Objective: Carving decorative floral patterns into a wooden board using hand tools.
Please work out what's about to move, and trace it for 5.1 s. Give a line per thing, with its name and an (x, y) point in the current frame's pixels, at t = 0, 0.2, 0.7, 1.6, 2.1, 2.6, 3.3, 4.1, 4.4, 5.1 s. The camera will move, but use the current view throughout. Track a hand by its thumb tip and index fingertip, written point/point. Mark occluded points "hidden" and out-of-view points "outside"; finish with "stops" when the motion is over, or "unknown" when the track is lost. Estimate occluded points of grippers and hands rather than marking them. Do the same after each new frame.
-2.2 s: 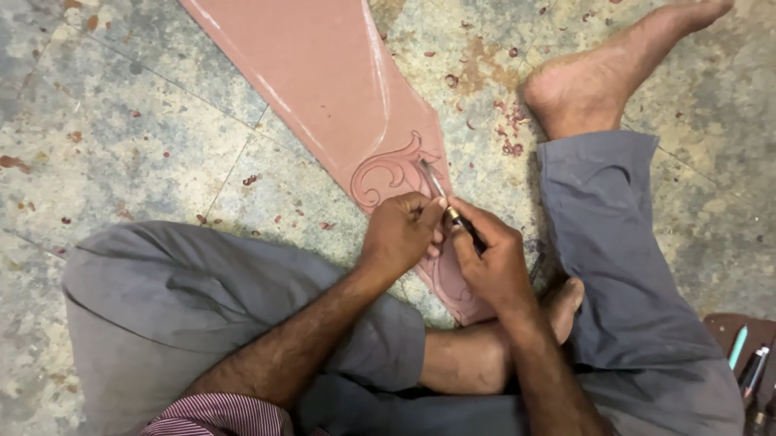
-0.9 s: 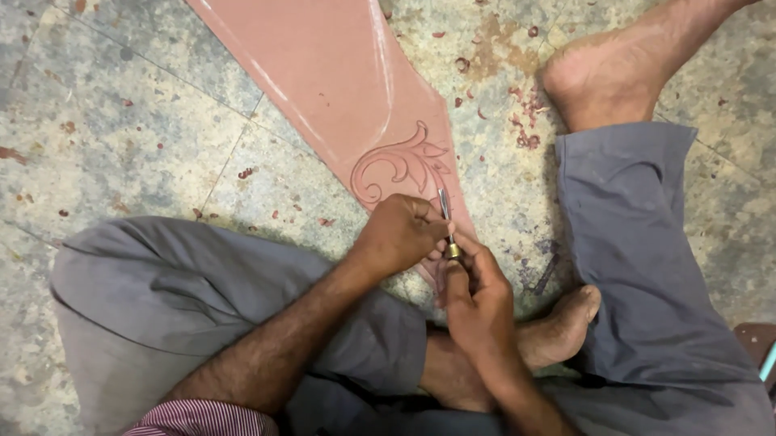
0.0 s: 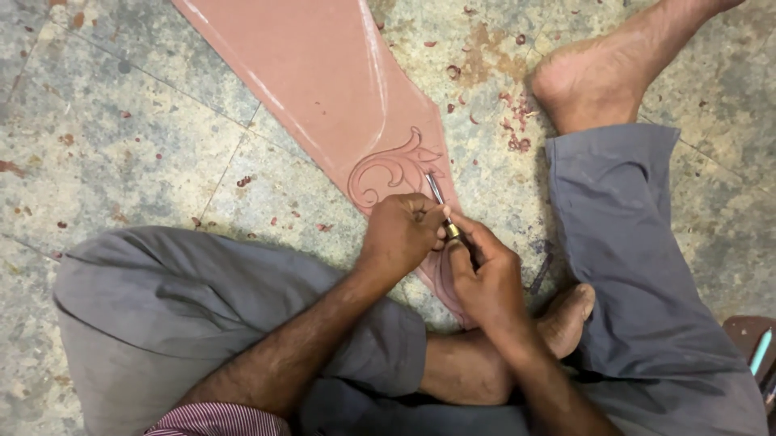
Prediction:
carving gouge with black handle and brass ferrule: (447, 222) (450, 219) (470, 214) (452, 237) (452, 223) (456, 229) (456, 236) (452, 214) (464, 206) (454, 226)
left hand: (447, 208)/(445, 223) (448, 206)/(448, 219) (432, 217)/(415, 167) (450, 224)/(446, 231) (447, 211)/(446, 219) (448, 214)/(449, 224) (450, 219)/(446, 225) (447, 202)/(447, 210) (443, 212)/(441, 224) (452, 213)/(447, 221)
right hand: (454, 245)/(449, 214) (457, 239)/(450, 207) (476, 238)/(474, 210) (457, 256)/(456, 230) (458, 243)/(452, 213) (465, 248)/(461, 220) (459, 256)/(459, 231) (461, 234)/(456, 202) (471, 230)/(468, 199) (461, 248)/(457, 216)

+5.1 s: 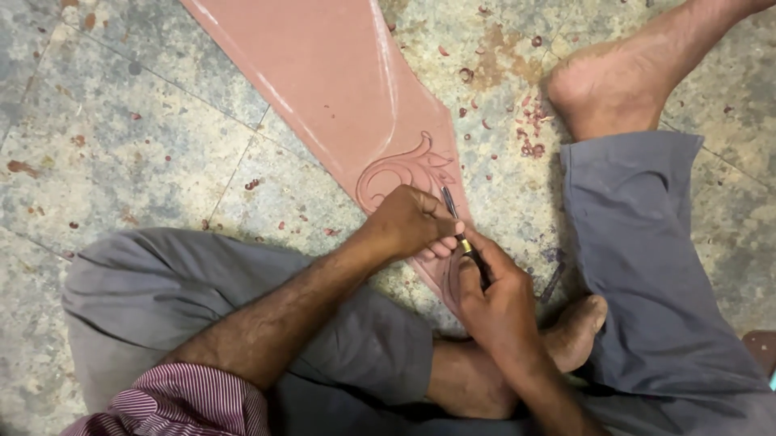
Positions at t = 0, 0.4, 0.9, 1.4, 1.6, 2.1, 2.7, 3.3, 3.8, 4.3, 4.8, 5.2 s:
carving gouge with black handle and brass ferrule: (462, 239) (462, 232) (465, 214) (465, 210) (472, 194) (473, 216) (462, 226) (462, 231) (460, 224) (460, 224) (460, 227) (458, 217)
left hand: (460, 225)/(455, 233) (458, 218)/(455, 228) (456, 202)/(458, 214) (454, 198)/(456, 215) (448, 196)/(448, 195) (452, 203)/(452, 219) (454, 210)/(453, 223) (457, 213)/(453, 230) (456, 209)/(455, 225) (456, 210)/(455, 222) (455, 214)/(453, 227) (453, 205)/(453, 218)
right hand: (468, 261)/(465, 228) (467, 254)/(465, 219) (476, 238)/(466, 204) (475, 233)/(466, 201) (482, 217)/(475, 186) (482, 240)/(480, 209) (469, 252)/(468, 221) (469, 254)/(466, 225) (468, 248)/(466, 218) (471, 247)/(467, 218) (468, 253)/(466, 224) (467, 240)/(463, 213)

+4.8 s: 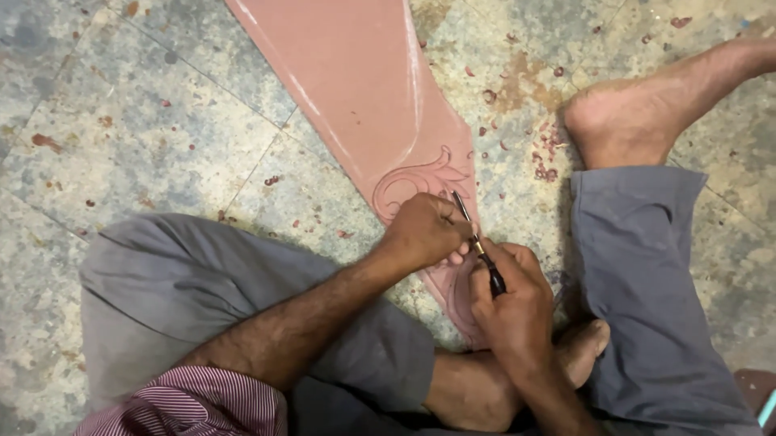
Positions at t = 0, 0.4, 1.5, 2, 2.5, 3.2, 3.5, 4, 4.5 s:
carving gouge with black handle and brass ferrule: (477, 242) (476, 232) (516, 195) (523, 198) (522, 218) (533, 237) (534, 238) (531, 232) (549, 229)
left hand: (472, 229)/(468, 242) (471, 220)/(469, 233) (422, 221)/(417, 154) (455, 250)/(462, 222) (435, 166)/(436, 139) (464, 228)/(475, 202) (459, 216)/(473, 205) (400, 174)/(402, 166) (416, 146)/(425, 126)
right hand: (484, 268)/(484, 240) (484, 255)/(482, 228) (521, 215)/(526, 194) (528, 218)/(536, 198) (528, 236)/(534, 218) (533, 255)/(540, 237) (534, 255)/(541, 237) (533, 250)/(537, 233) (534, 252)/(553, 229)

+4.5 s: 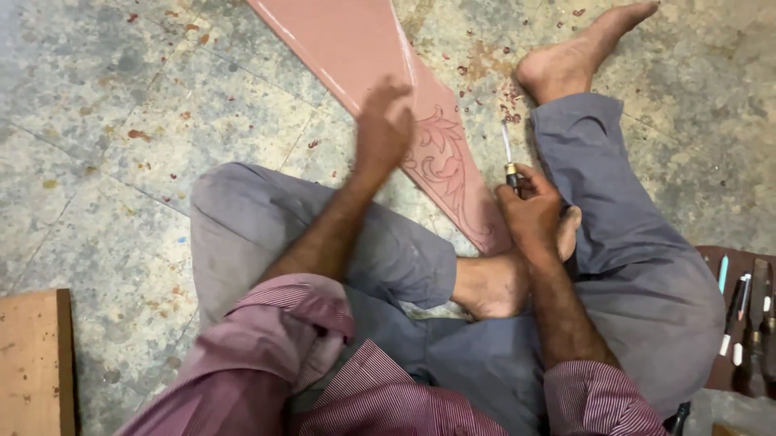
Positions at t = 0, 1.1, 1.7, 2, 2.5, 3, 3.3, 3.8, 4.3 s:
carving gouge with black handle and brass ferrule: (510, 166) (635, 152) (586, 193) (507, 176) (497, 179) (503, 179) (516, 179) stops
pink tapered wooden board with floral carving: (384, 85) (384, 85) (384, 85) (374, 91) (382, 87) (442, 74) (454, 74) (460, 77) (454, 67)
left hand: (403, 111)/(408, 95) (341, 97)/(340, 97) (381, 159)/(374, 156) (386, 159)/(371, 145) (388, 150)/(390, 150) (410, 120)/(406, 104) (456, 142)/(460, 119) (437, 185)/(425, 127) (457, 247)/(444, 160)
right hand: (504, 185)/(514, 167) (617, 163)/(638, 174) (567, 201)/(584, 209) (499, 189)/(513, 194) (488, 190)/(498, 197) (488, 185)/(483, 195) (500, 178)/(489, 185) (498, 182)/(491, 190) (493, 183)/(485, 188)

